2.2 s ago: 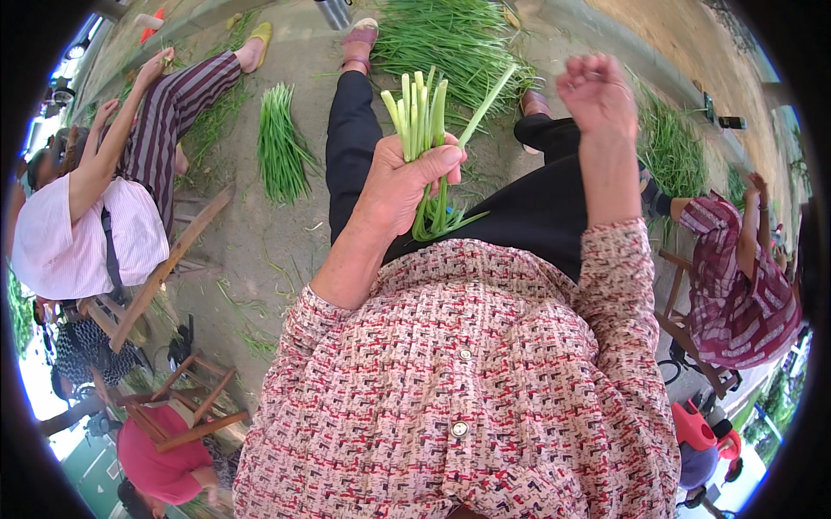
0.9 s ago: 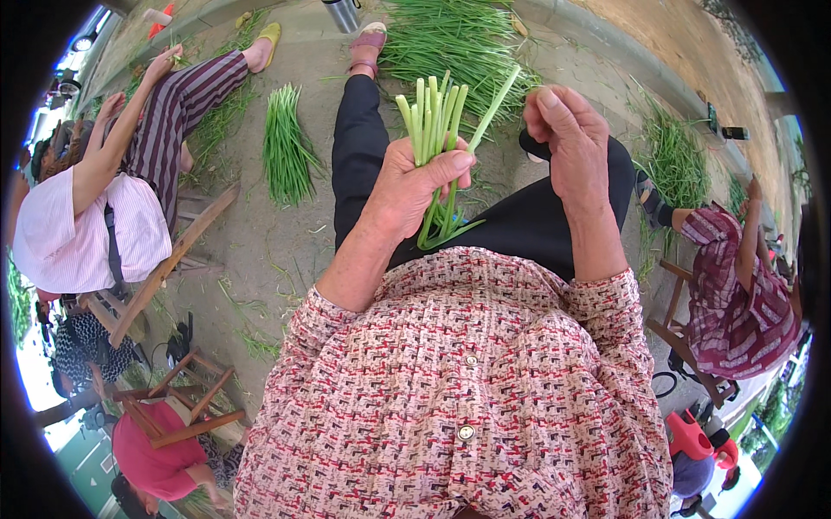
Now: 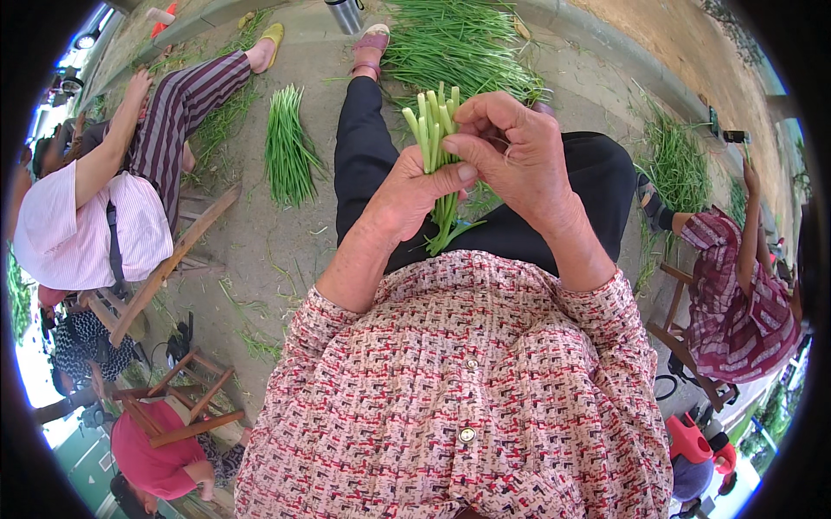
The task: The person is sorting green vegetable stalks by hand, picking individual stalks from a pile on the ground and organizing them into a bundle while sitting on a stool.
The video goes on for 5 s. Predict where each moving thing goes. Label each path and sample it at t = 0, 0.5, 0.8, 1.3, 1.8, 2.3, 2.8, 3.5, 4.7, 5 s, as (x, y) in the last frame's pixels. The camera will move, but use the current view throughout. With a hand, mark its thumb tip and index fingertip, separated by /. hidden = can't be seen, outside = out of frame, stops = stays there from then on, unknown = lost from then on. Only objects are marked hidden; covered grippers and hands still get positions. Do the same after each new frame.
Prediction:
bundle of green stalks: (439, 158) (435, 154) (438, 156) (440, 161) (429, 160) (437, 165) (436, 180) (307, 144) (320, 158) (302, 133)
left hand: (472, 167)/(480, 152) (464, 154)/(472, 147) (470, 164)/(470, 161) (478, 170)/(476, 167) (463, 155)/(468, 158) (476, 174)/(470, 179) (469, 171)/(471, 166) (203, 110)/(222, 124) (168, 142)/(186, 159) (147, 150)/(164, 166)
right hand: (454, 142)/(464, 121) (458, 134)/(467, 109) (473, 106)/(475, 82) (458, 132)/(461, 99) (450, 158)/(448, 137) (452, 140)/(447, 122) (424, 144)/(408, 111) (560, 123)/(551, 152) (486, 135)/(480, 136) (501, 152)/(503, 133)

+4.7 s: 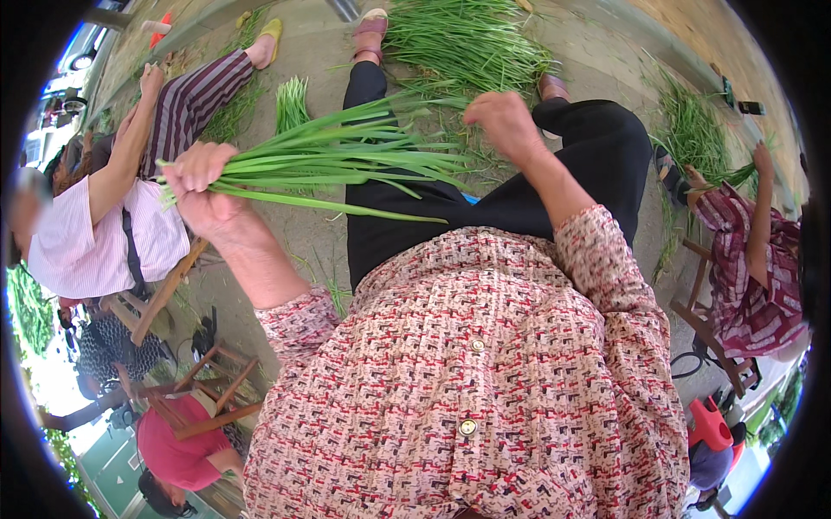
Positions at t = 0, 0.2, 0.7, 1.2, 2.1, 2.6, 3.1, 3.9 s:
bundle of green stalks: (305, 156) (291, 132) (288, 117) (303, 132) (351, 136) (248, 136) (361, 150) (358, 143)
left hand: (164, 161)/(181, 174) (149, 167)/(165, 180) (166, 165)/(178, 174) (248, 101)/(274, 110) (321, 94)/(341, 105) (165, 125)/(188, 124) (372, 142)/(371, 137) (366, 136)/(363, 129)
right hand: (475, 116)/(471, 117) (497, 132)/(500, 112) (498, 143)/(508, 135) (396, 152)/(398, 63) (392, 185)/(397, 185) (488, 168)/(488, 160) (489, 138)/(489, 133) (478, 129)/(478, 124)

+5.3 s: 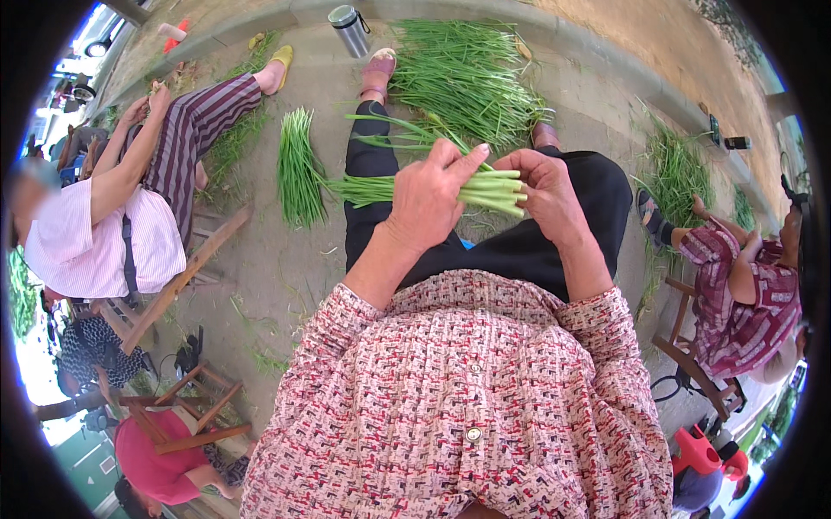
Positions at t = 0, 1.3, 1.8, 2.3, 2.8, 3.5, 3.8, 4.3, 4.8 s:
bundle of green stalks: (435, 189) (455, 180) (438, 163) (433, 166) (435, 168) (427, 175) (421, 172) (420, 169) (433, 172)
pair of green stalks: (435, 136) (508, 165) (510, 173) (488, 185) (482, 187) (484, 197) (476, 200) (478, 173) hidden
left hand: (463, 184)/(480, 153) (499, 189)/(497, 168) (484, 152)/(482, 147) (475, 143)/(472, 144) (475, 150)/(473, 146) (473, 163)/(474, 149) (460, 147)/(460, 148) (463, 154)/(460, 140) (464, 149)/(467, 150)
right hand: (500, 184)/(494, 172) (528, 132)/(515, 140) (515, 132)/(509, 140) (485, 153)/(486, 155) (483, 155)/(478, 164) (481, 154)/(472, 170) (469, 164)/(460, 179) (469, 168)/(458, 183) (456, 169)/(445, 181)

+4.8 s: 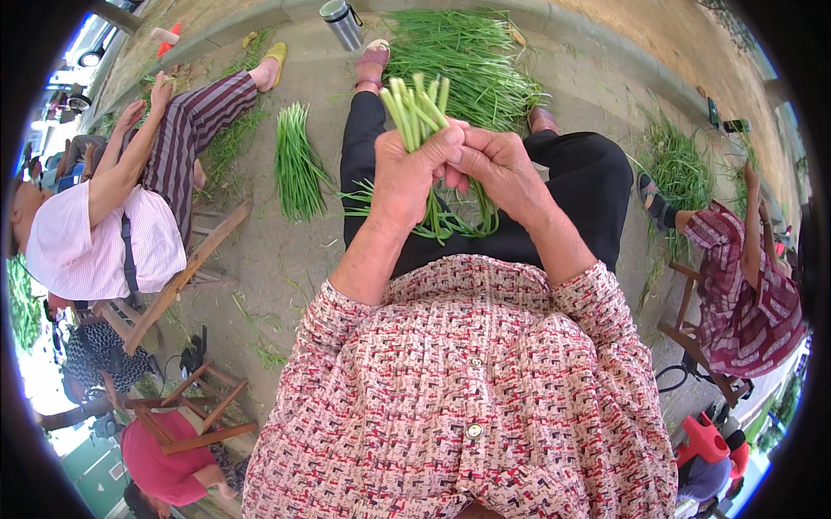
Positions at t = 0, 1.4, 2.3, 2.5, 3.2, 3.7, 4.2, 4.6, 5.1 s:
bundle of green stalks: (426, 153) (291, 152) (307, 124) (346, 135) (382, 153) (383, 144) (377, 153) (379, 158) (375, 140)
small bunch of green stalks: hidden hidden hidden hidden hidden (476, 120) (492, 116) (507, 88) (512, 62)
left hand: (456, 128)/(461, 130) (185, 153)/(201, 145) (206, 117)/(227, 108) (280, 107)/(301, 111) (355, 132)/(365, 150) (354, 128)/(367, 147) (354, 133)/(366, 148) (357, 133)/(369, 146) (389, 121)/(384, 125)
right hand: (449, 148)/(439, 162) (524, 164)/(520, 174) (498, 184)/(497, 167) (502, 175)/(503, 164) (482, 141)/(487, 123) (489, 134)/(488, 129) (493, 113)/(489, 114) (509, 89)/(505, 87) (521, 78)/(512, 75)

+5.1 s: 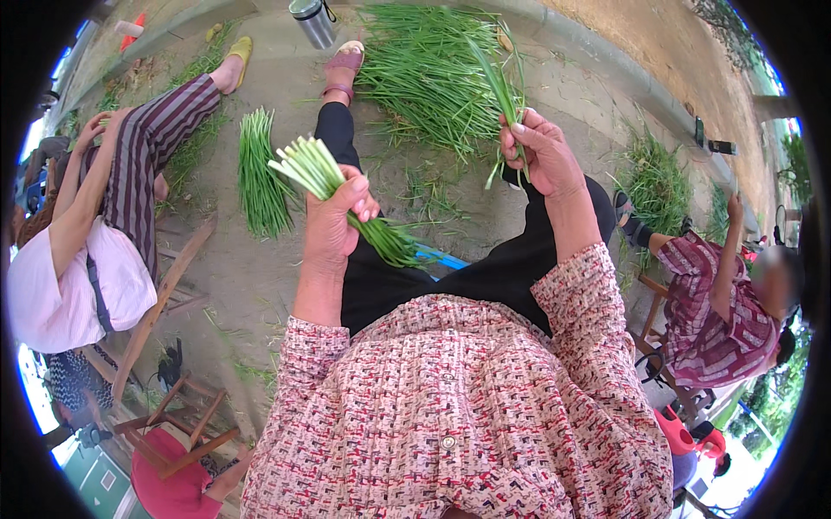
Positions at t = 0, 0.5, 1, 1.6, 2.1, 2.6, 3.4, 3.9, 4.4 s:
bundle of green stalks: (345, 202) (383, 208) (402, 235) (360, 244) (366, 248) (371, 246) (371, 250) (383, 248) (353, 253)
small bunch of green stalks: (506, 104) (461, 151) (440, 238) (413, 228) (422, 226) (429, 222) (428, 226) (445, 231) (413, 229)
left hand: (361, 180)/(355, 181) (424, 196)/(420, 178) (437, 225)/(446, 211) (371, 208)/(386, 196) (366, 200)/(380, 193) (365, 194)/(381, 187) (371, 203)/(394, 190) (396, 211)/(415, 198) (363, 216)/(375, 198)
right hand: (514, 125)/(504, 120) (493, 192)/(481, 189) (456, 269)/(446, 270) (506, 272)/(485, 267) (543, 245)/(522, 253) (603, 249)/(585, 256) (571, 340)/(572, 315) (545, 262)/(538, 248) (549, 238)/(545, 245)

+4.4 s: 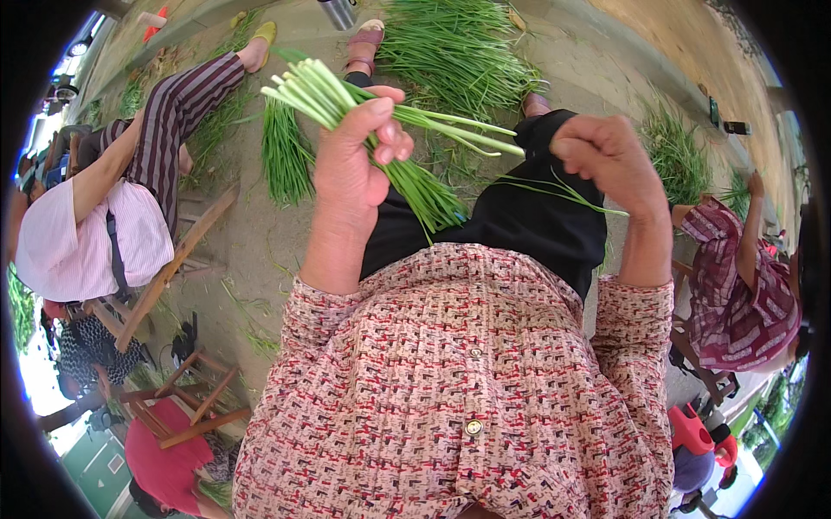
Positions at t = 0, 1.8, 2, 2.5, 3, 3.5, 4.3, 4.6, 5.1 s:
bundle of green stalks: (370, 143) (347, 154) (331, 168) (290, 155) (399, 148) (357, 148) (371, 144) (384, 147) (392, 150)
small bunch of green stalks: (428, 121) (441, 70) (454, 63) (449, 67) (451, 134) (421, 116) (445, 136) (450, 148) (449, 147)
left hand: (381, 104)/(392, 94) (361, 125)/(388, 111) (321, 123)/(335, 120) (314, 117)/(313, 95) (445, 148)/(446, 126) (400, 127)/(393, 119) (425, 145)/(421, 130) (435, 154)/(430, 140) (441, 156)/(432, 143)
right hand: (563, 139)/(561, 151) (498, 109)/(487, 135) (510, 110)/(500, 134) (511, 114)/(506, 141) (470, 151)/(479, 171) (607, 69)/(594, 85) (472, 103)/(451, 111) (465, 152)/(448, 145) (460, 126)/(456, 130)

